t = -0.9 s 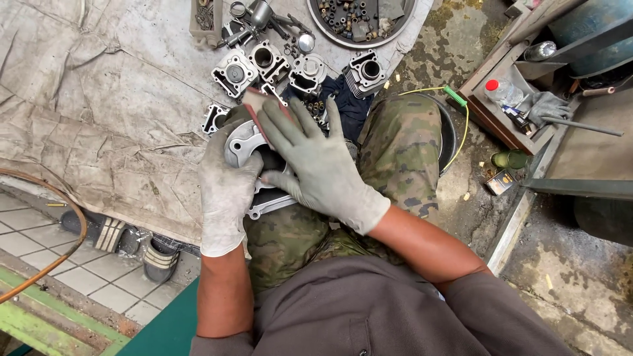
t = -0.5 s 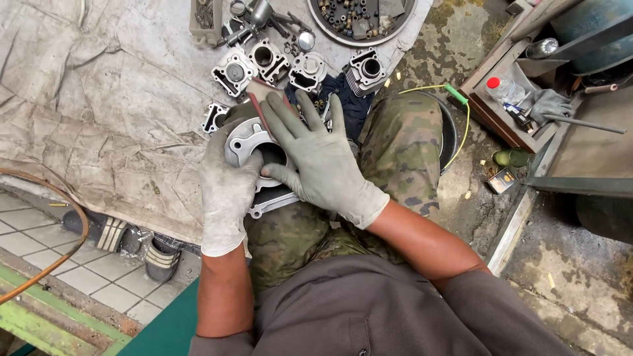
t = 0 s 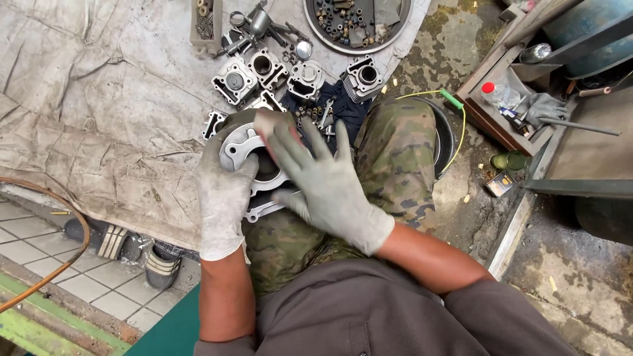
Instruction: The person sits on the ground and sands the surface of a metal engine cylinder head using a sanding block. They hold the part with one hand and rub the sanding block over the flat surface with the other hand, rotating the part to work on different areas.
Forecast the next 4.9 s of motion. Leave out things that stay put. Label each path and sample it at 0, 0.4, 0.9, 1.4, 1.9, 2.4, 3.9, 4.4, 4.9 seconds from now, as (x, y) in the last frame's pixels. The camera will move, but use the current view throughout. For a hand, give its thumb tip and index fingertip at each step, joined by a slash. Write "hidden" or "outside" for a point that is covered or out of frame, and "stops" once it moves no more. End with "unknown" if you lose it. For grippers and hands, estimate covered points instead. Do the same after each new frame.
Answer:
finned metal engine cylinder: (253, 168) (255, 171) (249, 170) (256, 173) (217, 195) (186, 223) hidden hidden (176, 228)
red-edged sanding block: (274, 129) (270, 121) (264, 156) (282, 184) (324, 121) (276, 134) (282, 176) stops
left hand: (250, 159)/(236, 127) (252, 163)/(239, 131) (239, 162)/(230, 134) (253, 160)/(237, 134) (208, 182)/(183, 158) (176, 212)/(152, 201) unknown
right hand: (271, 199)/(267, 137) (261, 190)/(266, 126) (264, 226)/(255, 159) (279, 230)/(274, 182) (322, 144)/(304, 130) (273, 133)/(278, 134) (310, 138)/(319, 131) (316, 130)/(321, 134) (304, 132)/(302, 135)

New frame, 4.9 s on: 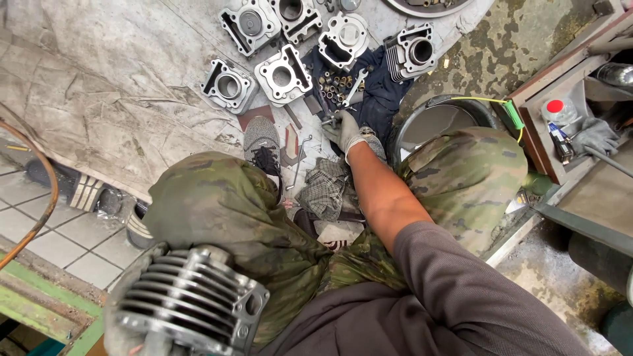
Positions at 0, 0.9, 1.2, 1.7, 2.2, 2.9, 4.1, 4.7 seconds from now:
finned metal engine cylinder: (190, 302) (277, 339) outside (270, 348) (135, 215) (163, 198) (196, 180) (213, 292)
small flanged metal part: (331, 121) (369, 310) (366, 296) (332, 178) hidden hidden hidden hidden
gray checkered rag: (324, 189) (324, 189) (324, 189) (324, 189) (324, 189) (328, 215) (308, 158) (308, 158)
small red-handled brush: hidden hidden hidden hidden hidden hidden (333, 185) (334, 171)
left hand: (197, 347)/(180, 306) (241, 349)/(219, 321) outside outside/(199, 351) (119, 229)/(81, 212) (190, 198)/(143, 199) (171, 186)/(136, 159) (201, 286)/(156, 272)
right hand: (334, 114)/(330, 115) (391, 319)/(363, 272) (393, 298)/(365, 267) (326, 161)/(325, 157) (324, 177)/(326, 184) (322, 192)/(328, 194) (325, 201)/(330, 206) (329, 168)/(331, 165)

